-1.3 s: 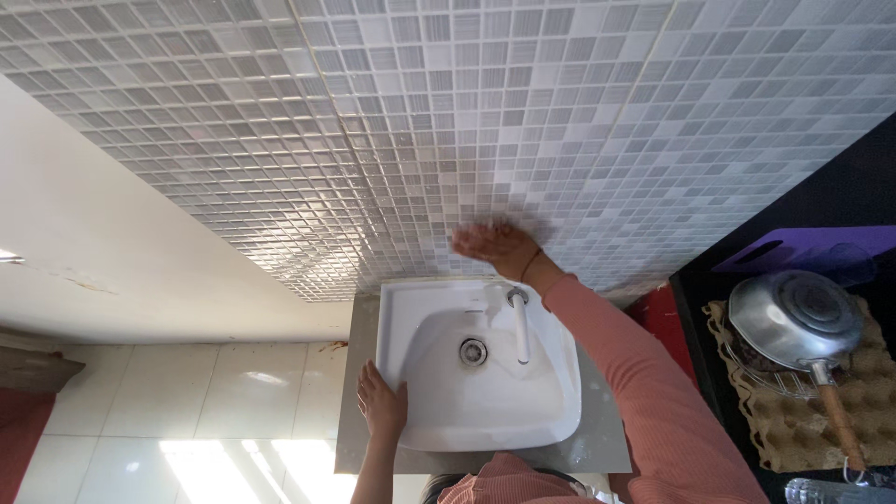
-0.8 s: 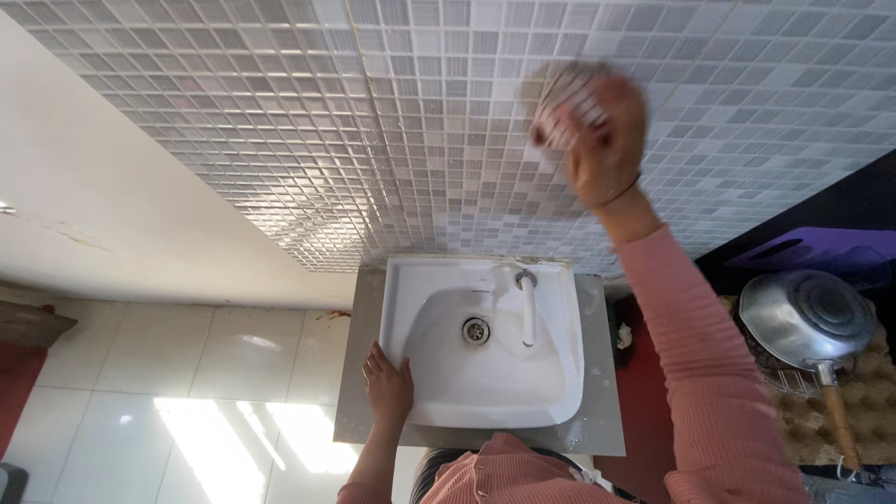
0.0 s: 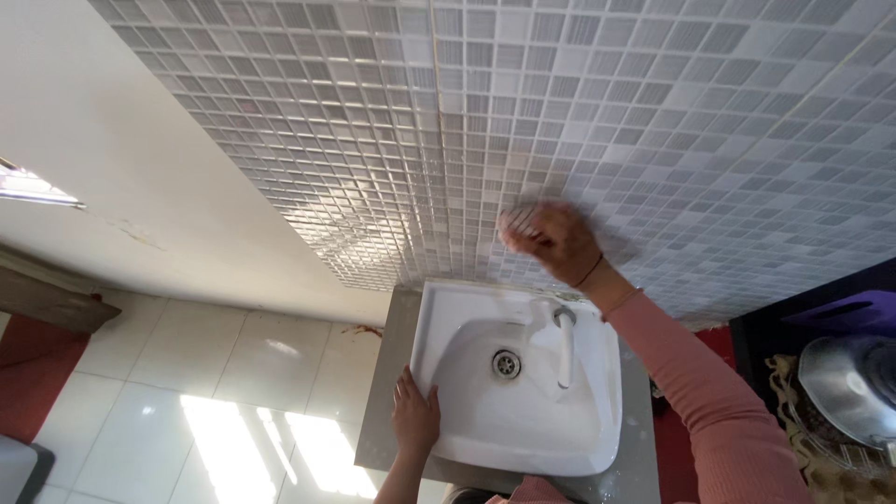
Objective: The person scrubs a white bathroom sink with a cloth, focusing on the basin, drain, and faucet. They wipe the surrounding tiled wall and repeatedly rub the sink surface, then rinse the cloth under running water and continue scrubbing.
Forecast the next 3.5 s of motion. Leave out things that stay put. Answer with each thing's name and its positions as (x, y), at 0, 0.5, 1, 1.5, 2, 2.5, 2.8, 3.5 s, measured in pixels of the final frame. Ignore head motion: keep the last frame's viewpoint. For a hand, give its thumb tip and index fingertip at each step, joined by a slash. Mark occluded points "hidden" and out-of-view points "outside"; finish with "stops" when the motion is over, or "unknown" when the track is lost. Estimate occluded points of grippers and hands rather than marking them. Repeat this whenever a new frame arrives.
striped pink and white cloth: (524, 224) (419, 228) (454, 178) (436, 263) (670, 196) (608, 230) (661, 227) (785, 225)
right hand: (525, 240)/(509, 237) (449, 243)/(406, 242) (458, 195)/(442, 185) (443, 285)/(428, 278) (635, 210)/(640, 201) (603, 262)/(588, 252) (636, 237)/(640, 237) (758, 250)/(785, 225)

